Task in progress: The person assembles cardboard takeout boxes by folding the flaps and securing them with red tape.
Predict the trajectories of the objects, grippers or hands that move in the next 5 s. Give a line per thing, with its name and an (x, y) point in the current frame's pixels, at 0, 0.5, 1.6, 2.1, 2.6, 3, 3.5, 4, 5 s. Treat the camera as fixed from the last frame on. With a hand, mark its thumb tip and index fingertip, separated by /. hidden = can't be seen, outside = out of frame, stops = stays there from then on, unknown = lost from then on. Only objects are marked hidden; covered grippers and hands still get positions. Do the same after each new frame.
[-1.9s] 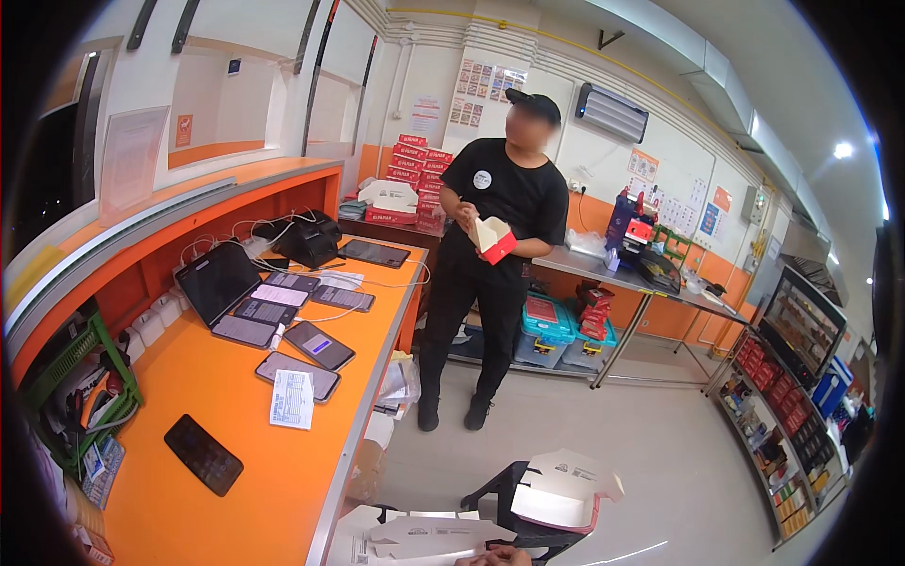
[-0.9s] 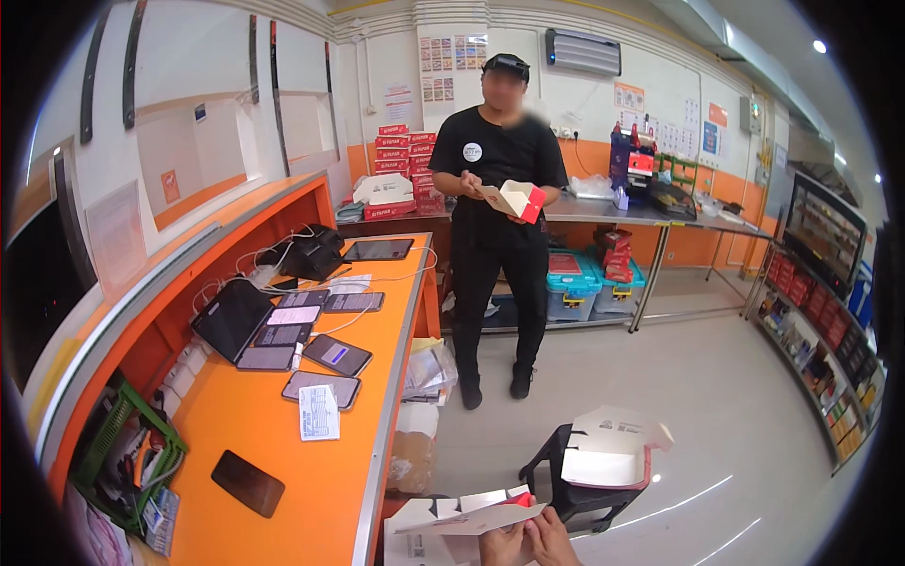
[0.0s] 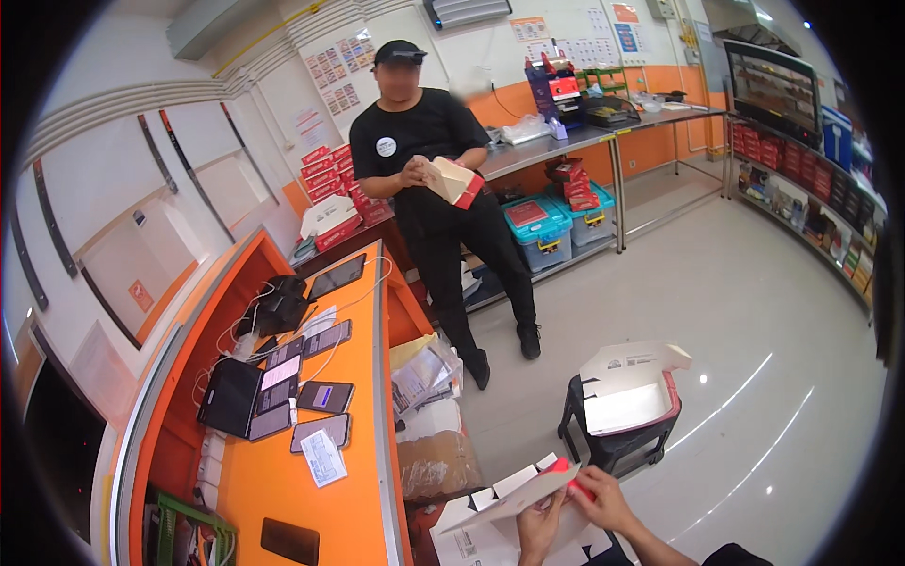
red and white cardboard takeout box: (512, 498) (611, 379) (628, 385) stops
red and white cardboard takeout box: (481, 543) (481, 543) (511, 526) (511, 519) (503, 528) (512, 530) (510, 530) (509, 541) (562, 507)
left hand: (559, 487)/(556, 477) (456, 494)/(472, 487) (600, 486)/(584, 480) (593, 481)/(572, 476) (582, 483)/(551, 473) (581, 483)/(561, 467) (576, 485)/(550, 473) (581, 492)/(565, 476) (519, 477)/(506, 465)
right hand: (575, 486)/(575, 472) (651, 386)/(652, 382) (625, 476)/(630, 460) (596, 501)/(597, 492) (582, 504)/(578, 494) (586, 506)/(583, 491) (590, 508)/(588, 496) (590, 521)/(577, 500) (598, 499)/(600, 482)

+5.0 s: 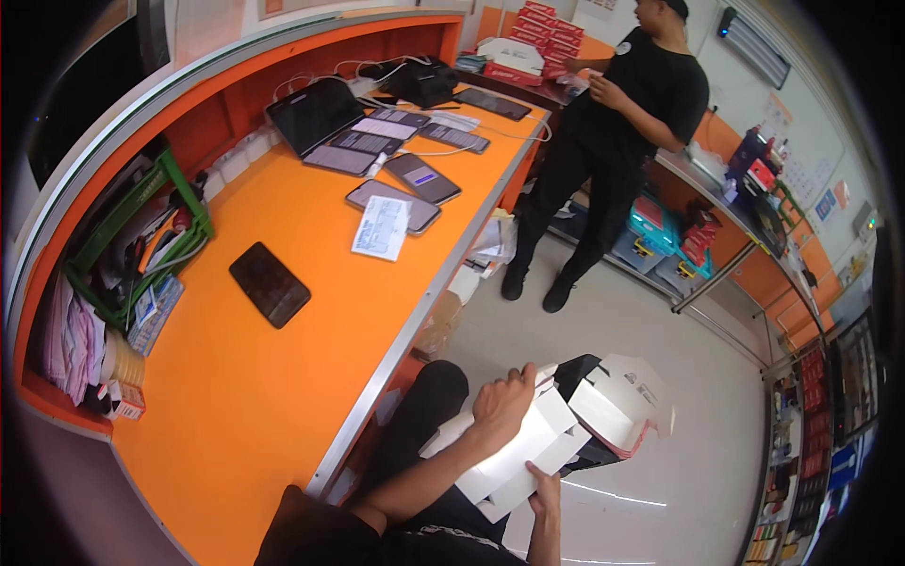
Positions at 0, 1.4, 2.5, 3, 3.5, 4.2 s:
red and white cardboard takeout box: (512, 446) (456, 433) (527, 426) (532, 403) (505, 369) (490, 422)
left hand: (517, 392)/(518, 373) (497, 402)/(492, 366) (506, 436)/(509, 427) (468, 386)/(478, 380) (496, 406)/(496, 403) (500, 439)/(499, 449)
right hand: (528, 465)/(537, 452) (499, 500)/(506, 492) (507, 485)/(513, 471) (487, 476)/(507, 456) (505, 461)/(515, 444) (492, 467)/(494, 466)

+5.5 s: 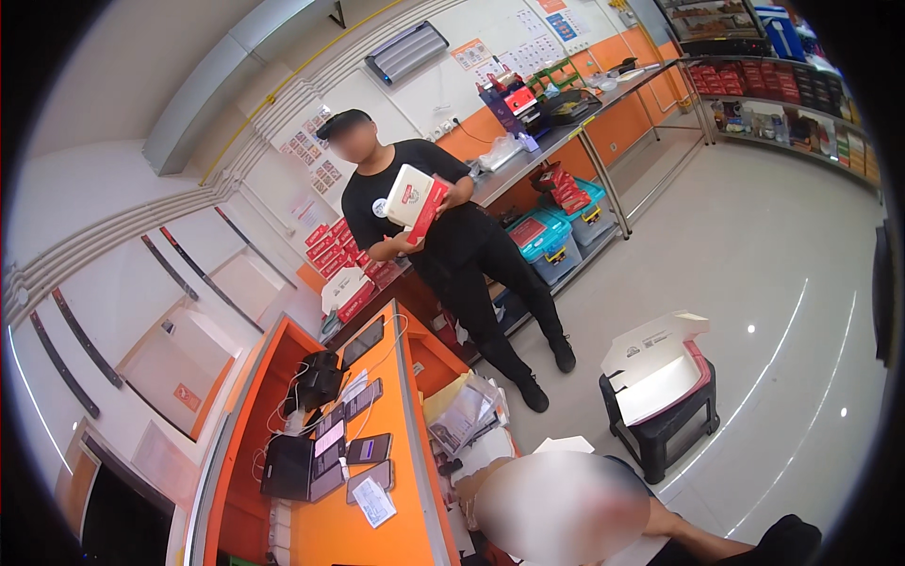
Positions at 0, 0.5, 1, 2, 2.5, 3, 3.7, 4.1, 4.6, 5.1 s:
red and white cardboard takeout box: (559, 509) (575, 511) (571, 509) (568, 519) (618, 399) (651, 369) (657, 364) (649, 372) (641, 377) (641, 377)
left hand: (609, 507)/(609, 506) (626, 507)/(618, 507) (626, 503)/(621, 506) (624, 500)/(617, 494) (592, 497)/(581, 477) (519, 536)/(509, 529) outside outside outside (680, 401)/(656, 372)
right hand: (618, 514)/(615, 506) (607, 478)/(610, 475) (603, 484)/(607, 482) (613, 497)/(619, 495) (666, 383)/(667, 382) (684, 358)/(683, 346) (697, 364)/(700, 342) (691, 390)/(708, 359) (653, 516)/(658, 500) (651, 505)/(654, 485)

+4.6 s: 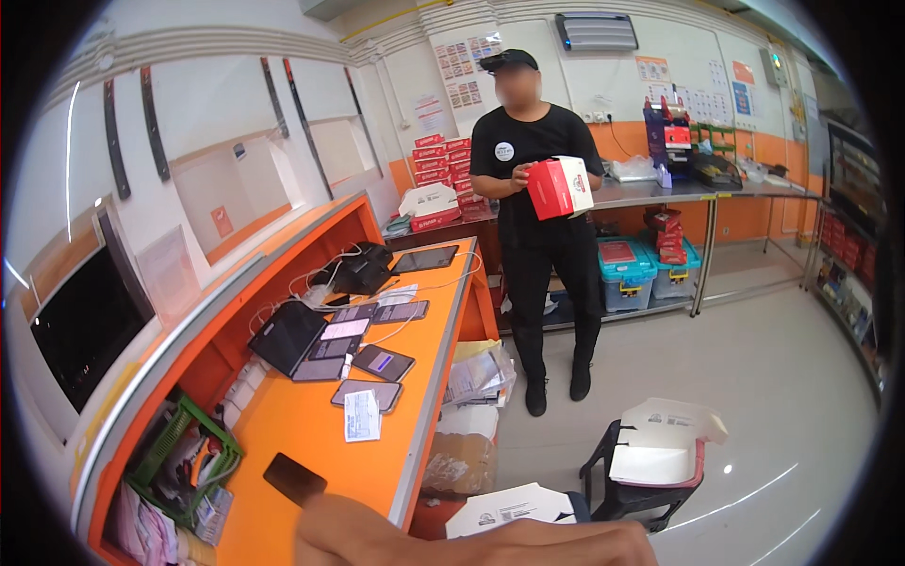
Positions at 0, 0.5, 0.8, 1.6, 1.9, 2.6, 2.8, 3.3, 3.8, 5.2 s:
red and white cardboard takeout box: (512, 512) (512, 512) outside (515, 557) (515, 557) (515, 557) (515, 557) (531, 540) (529, 549) (519, 516)
left hand: outside (723, 487)/(716, 452) (570, 522)/(558, 509) outside outside outside outside (525, 491)/(505, 480) (524, 492)/(507, 483) (578, 527)/(576, 521)
right hand: outside/(587, 559) (581, 560)/(593, 544) (574, 562)/(581, 558) (617, 561)/(609, 565) (631, 553)/(625, 557) (629, 550)/(624, 552) (622, 550)/(617, 551) (627, 548)/(623, 548) (645, 559)/(641, 556) (593, 529)/(600, 519)

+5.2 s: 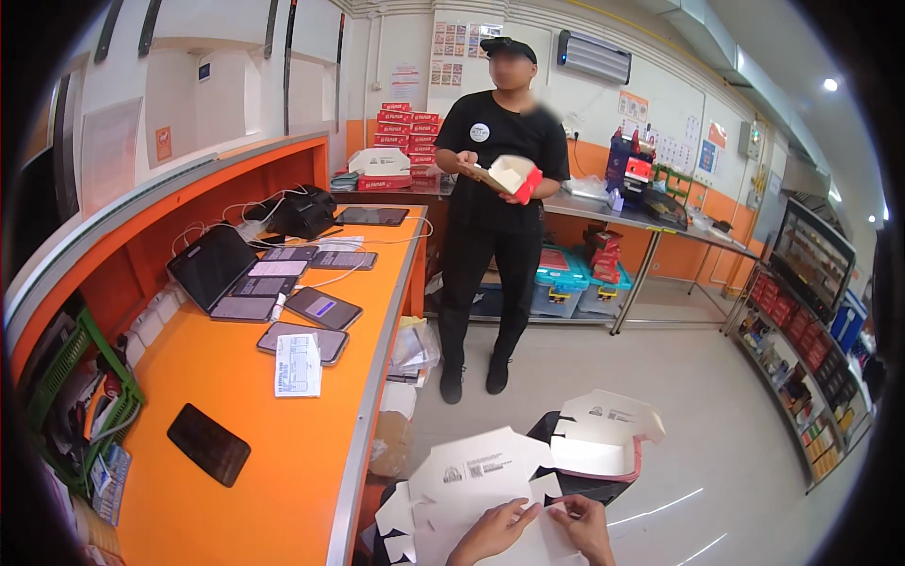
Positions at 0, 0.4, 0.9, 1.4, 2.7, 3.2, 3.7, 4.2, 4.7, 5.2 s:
left hand: (537, 513)/(529, 509) (505, 503)/(513, 503) (506, 503)/(512, 499) (514, 505)/(519, 506) (533, 517)/(533, 520) stops
right hand: (551, 516)/(556, 506) (510, 536)/(512, 508) (540, 541)/(546, 525) (538, 536)/(537, 529) (532, 530)/(532, 520) (535, 485)/(535, 483) (540, 496)/(541, 497) (531, 500)/(536, 502) (535, 496)/(539, 498) (532, 490)/(536, 493)

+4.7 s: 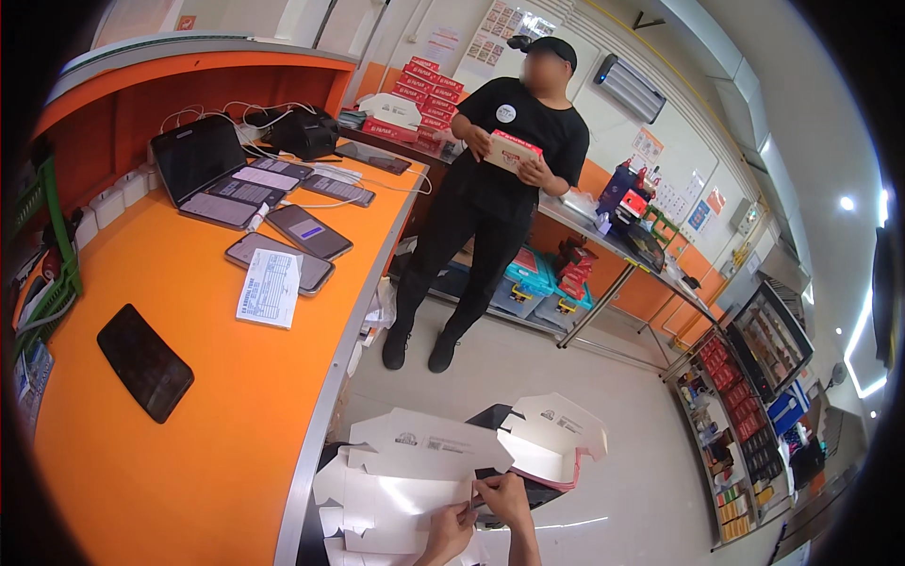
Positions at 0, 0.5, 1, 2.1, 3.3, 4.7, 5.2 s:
red and white cardboard takeout box: (413, 484) (414, 482) (405, 483) (440, 482) (538, 434) (542, 444) (542, 444)
red and white cardboard takeout box: hidden hidden hidden hidden (401, 532) (393, 522) (400, 505)
left hand: (475, 515)/(472, 504) (472, 510)/(473, 507) (479, 511)/(479, 506) (512, 516)/(515, 503) (404, 475)/(403, 464) (484, 510)/(481, 487) (497, 524)/(482, 504)
right hand: (477, 486)/(479, 489) (475, 479)/(477, 483) (475, 484)/(481, 492) (515, 492)/(512, 484) (559, 457)/(572, 446) (463, 552)/(483, 527) (490, 536)/(495, 521)

